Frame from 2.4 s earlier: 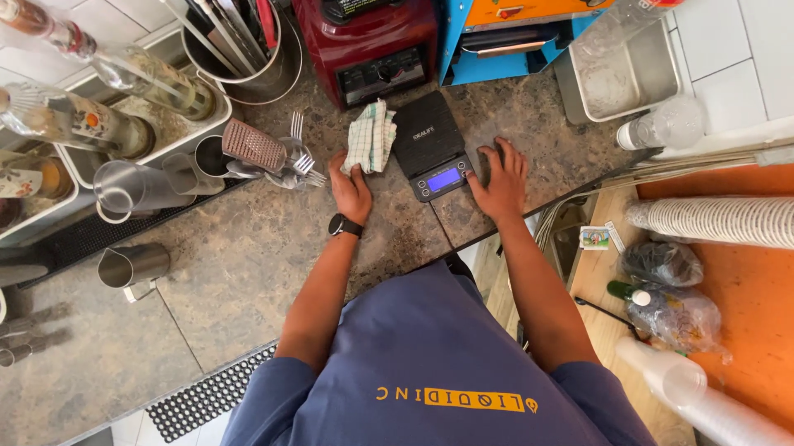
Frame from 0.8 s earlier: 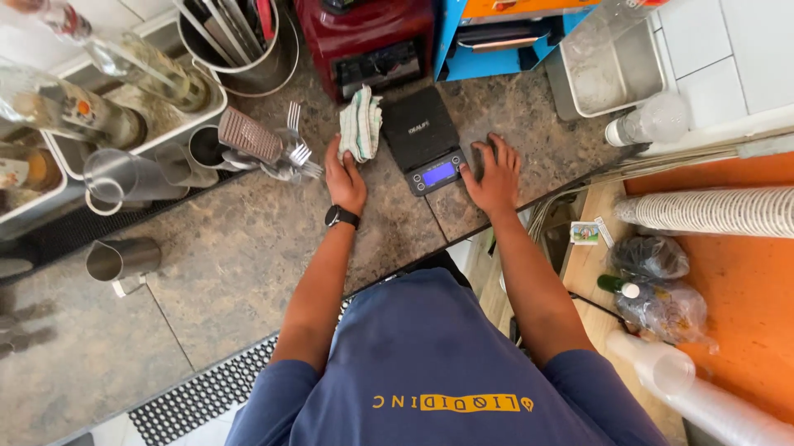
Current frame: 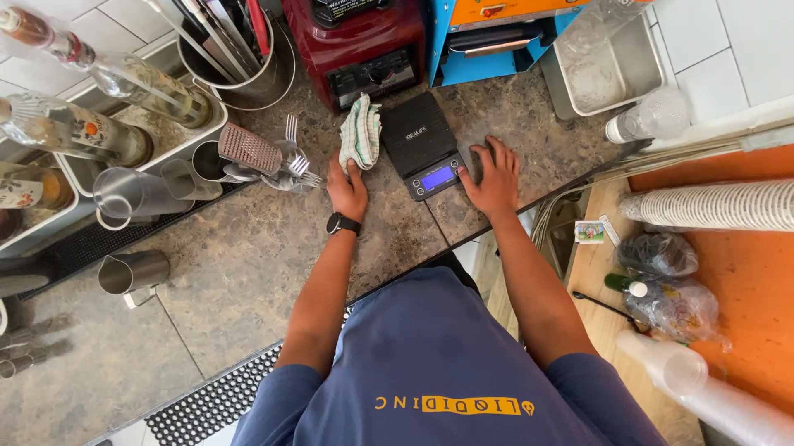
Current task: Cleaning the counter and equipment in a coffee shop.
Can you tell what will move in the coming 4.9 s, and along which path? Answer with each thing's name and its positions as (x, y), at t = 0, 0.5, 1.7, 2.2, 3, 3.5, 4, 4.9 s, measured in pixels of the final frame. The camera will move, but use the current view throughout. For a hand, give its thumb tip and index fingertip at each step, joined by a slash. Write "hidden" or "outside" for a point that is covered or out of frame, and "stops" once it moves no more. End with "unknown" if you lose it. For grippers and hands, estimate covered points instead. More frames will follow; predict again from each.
white checked cloth: (360, 133) (353, 131) (421, 127) (421, 127) (421, 127) (421, 127) (421, 127) (421, 136)
left hand: (352, 160)/(344, 147) (345, 161)/(338, 149) (367, 178)/(362, 154) (378, 175)/(367, 150) (381, 173)/(369, 149) (378, 173)/(370, 154) (380, 178)/(372, 160) (383, 189)/(368, 167)
right hand: (458, 168)/(472, 150) (461, 165)/(471, 150) (460, 164)/(466, 150) (460, 162)/(466, 147) (495, 174)/(505, 143) (487, 180)/(497, 159) (472, 169)/(477, 160) (434, 155)/(449, 125)

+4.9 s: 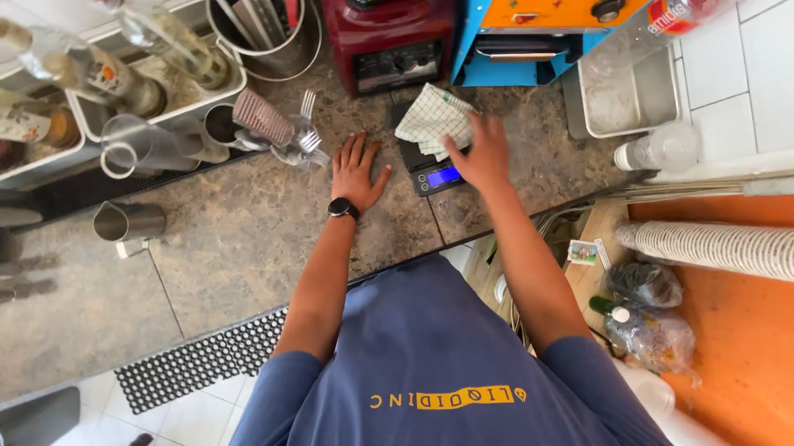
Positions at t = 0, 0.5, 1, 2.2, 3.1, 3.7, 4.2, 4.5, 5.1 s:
white checked cloth: (435, 120) (395, 170) (378, 201) (329, 201) (376, 162) (397, 176) (368, 207) (388, 185) (387, 206)
black digital scale: (433, 149) (433, 149) (425, 129) (448, 138) stops
left hand: (391, 167)/(379, 142) (368, 177)/(363, 159) (359, 208)/(344, 183) (300, 201)/(294, 186) (281, 209)/(268, 188) (277, 209)/(263, 186) (276, 215)/(264, 191) (278, 215)/(266, 191) (283, 213)/(271, 191)
right hand: (447, 139)/(467, 112) (409, 187)/(415, 169) (401, 170)/(443, 117) (321, 203)/(320, 188) (337, 176)/(350, 139) (357, 192)/(369, 156) (333, 231)/(335, 195) (341, 194)/(364, 163) (356, 225)/(359, 191)

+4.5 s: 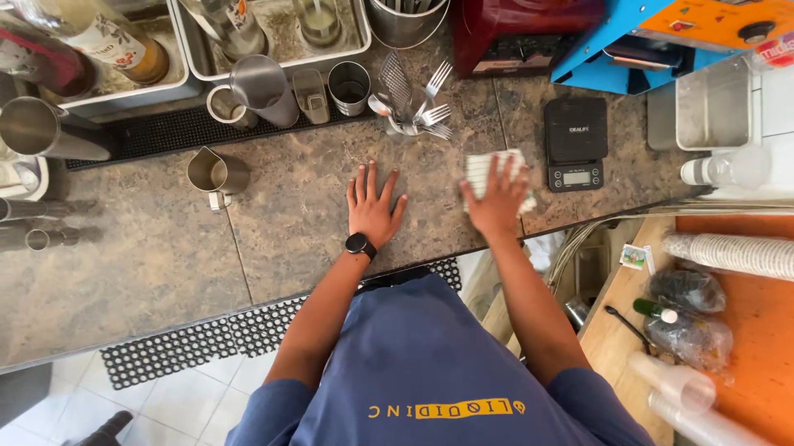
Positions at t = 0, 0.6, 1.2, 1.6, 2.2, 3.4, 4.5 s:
white checked cloth: (498, 181) (503, 201) (499, 181) (511, 159) (502, 147) (500, 67) (513, 81)
right hand: (462, 184)/(492, 156) (477, 217)/(486, 184) (473, 202)/(484, 168) (481, 171)/(498, 139) (479, 158)/(490, 131) (501, 57)/(510, 40) (507, 75)/(505, 49)

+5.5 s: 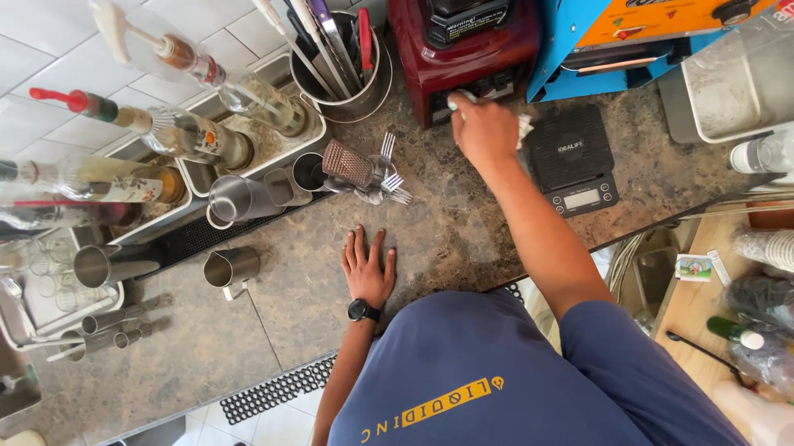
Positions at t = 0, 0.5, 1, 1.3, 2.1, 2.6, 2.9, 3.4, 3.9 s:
white checked cloth: (478, 114) (471, 118) (466, 117) (466, 122) (468, 120) (457, 126) (465, 123) (503, 106) (510, 101)
right hand: (459, 115)/(451, 105) (454, 115)/(452, 102) (453, 111)/(445, 100) (455, 114)/(449, 104) (458, 110)/(455, 98) (444, 117)/(441, 105) (477, 96)/(476, 87) (498, 103)/(505, 79) (505, 95)/(507, 74)

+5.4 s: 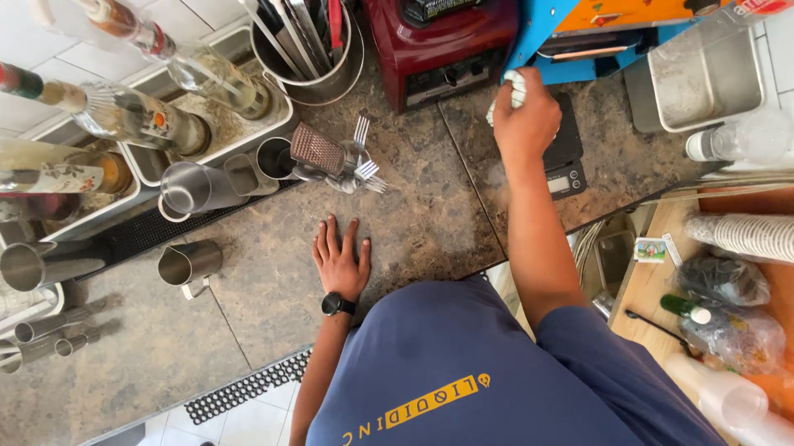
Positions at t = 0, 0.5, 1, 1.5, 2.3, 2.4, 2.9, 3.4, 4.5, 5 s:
white checked cloth: (510, 95) (435, 100) (429, 102) (435, 101) (438, 117) (425, 112) (421, 127) (418, 132) (458, 120) (454, 109)
right hand: (509, 87)/(514, 74) (426, 93)/(430, 78) (418, 97)/(428, 85) (424, 94)/(432, 84) (430, 107)/(439, 94) (420, 104)/(425, 89) (427, 98)/(428, 97) (430, 99)/(424, 101) (480, 102)/(473, 93) (467, 85)/(468, 73)

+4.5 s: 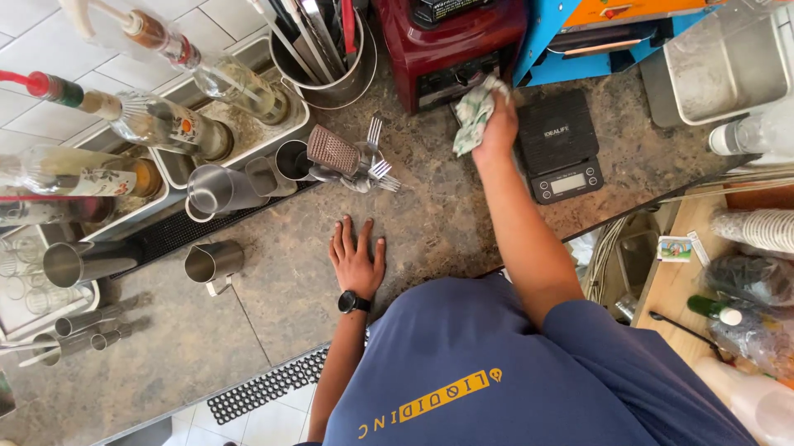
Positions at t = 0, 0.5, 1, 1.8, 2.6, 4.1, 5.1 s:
white checked cloth: (476, 114) (471, 102) (468, 99) (477, 95) (445, 122) (435, 117) (437, 111)
right hand: (499, 95)/(491, 85) (485, 77)/(485, 66) (462, 95)/(462, 74) (472, 90)/(470, 75) (454, 92)/(453, 86) (433, 111)/(432, 97) (432, 107)/(437, 92)

